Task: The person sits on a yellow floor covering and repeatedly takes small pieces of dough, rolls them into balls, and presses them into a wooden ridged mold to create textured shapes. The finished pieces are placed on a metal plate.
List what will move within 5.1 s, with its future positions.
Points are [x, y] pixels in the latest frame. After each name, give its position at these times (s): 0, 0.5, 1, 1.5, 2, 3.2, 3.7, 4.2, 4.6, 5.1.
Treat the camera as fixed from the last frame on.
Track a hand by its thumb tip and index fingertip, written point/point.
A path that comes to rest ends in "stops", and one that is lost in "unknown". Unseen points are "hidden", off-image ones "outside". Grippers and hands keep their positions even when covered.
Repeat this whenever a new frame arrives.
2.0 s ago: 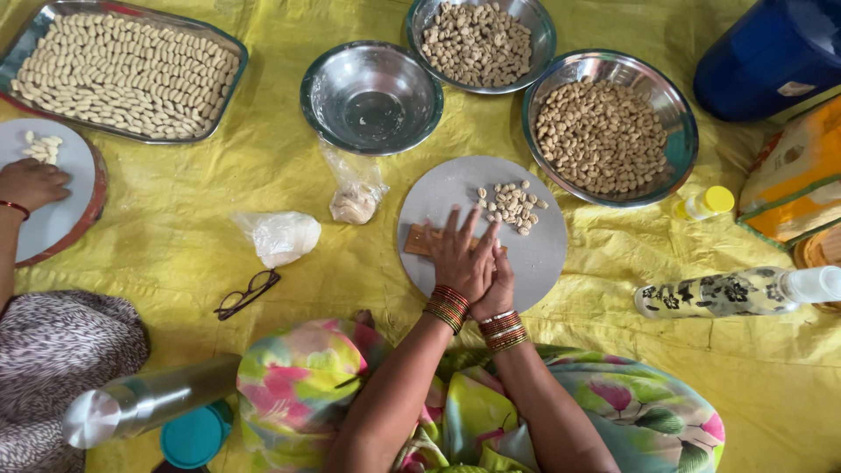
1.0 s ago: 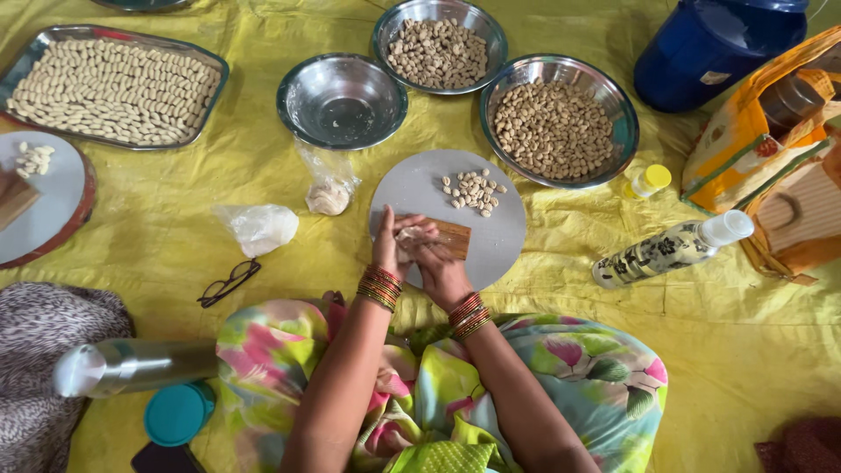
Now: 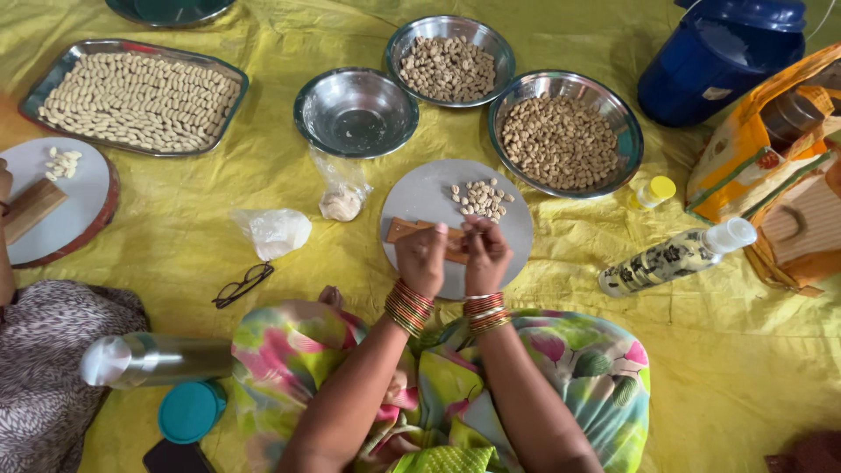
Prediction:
pale dough lump: [443, 263] [482, 278] [460, 257] [440, 238] [486, 212] [418, 231] [405, 236] [428, 247] [432, 243] [437, 238]
left hand: [441, 223]/[439, 250] [511, 276]/[495, 222] [453, 218]/[430, 181] [403, 196]/[381, 174] [422, 204]/[408, 183] [410, 204]/[424, 214] [384, 198]/[392, 218] [422, 212]/[424, 240] [466, 234]/[469, 218] [435, 217]/[427, 192]
right hand: [472, 227]/[469, 222] [497, 222]/[442, 210] [454, 246]/[427, 238] [433, 242]/[428, 216] [481, 204]/[477, 203] [422, 231]/[433, 220] [437, 230]/[438, 222] [463, 215]/[458, 216] [475, 212]/[439, 208] [441, 230]/[420, 221]

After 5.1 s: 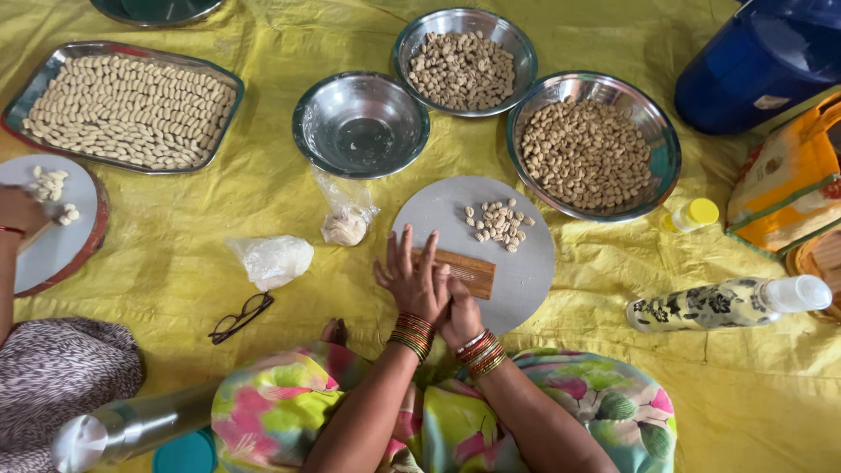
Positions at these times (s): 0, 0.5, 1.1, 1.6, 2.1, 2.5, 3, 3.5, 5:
pale dough lump: [444, 286] [449, 279] [473, 269] [432, 260] [418, 270] [445, 283] [481, 301] hidden [434, 270]
left hand: [441, 261]/[432, 229] [414, 243]/[412, 222] [431, 244]/[434, 228] [410, 238]/[444, 250] [401, 233]/[417, 252] [435, 252]/[433, 275] [508, 290]/[475, 236] [462, 259]/[456, 228] [407, 237]/[443, 233]
right hand: [449, 273]/[425, 260] [445, 282]/[440, 263] [475, 256]/[470, 259] [439, 273]/[433, 259] [444, 277]/[435, 271] [469, 262]/[465, 255] [493, 262]/[445, 245] [475, 272]/[442, 262] [444, 276]/[430, 260]

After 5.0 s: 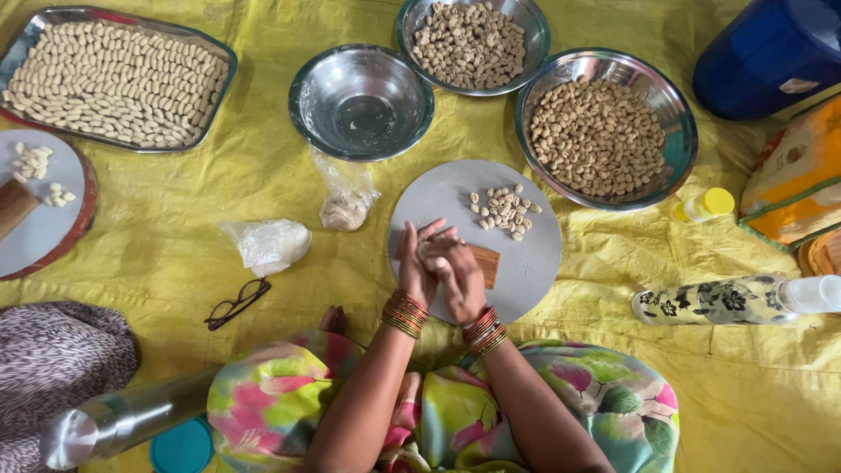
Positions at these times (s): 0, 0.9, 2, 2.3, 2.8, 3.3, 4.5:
left hand: [404, 223]/[442, 220] [398, 225]/[413, 240] [499, 272]/[483, 226] [481, 254]/[475, 224] [471, 259]/[476, 230] [482, 278]/[486, 249] [421, 229]/[427, 248]
right hand: [443, 267]/[429, 250] [447, 256]/[447, 252] [490, 250]/[445, 238] [488, 258]/[458, 249] [477, 258]/[454, 253] [466, 265]/[450, 261] [450, 259]/[447, 235]

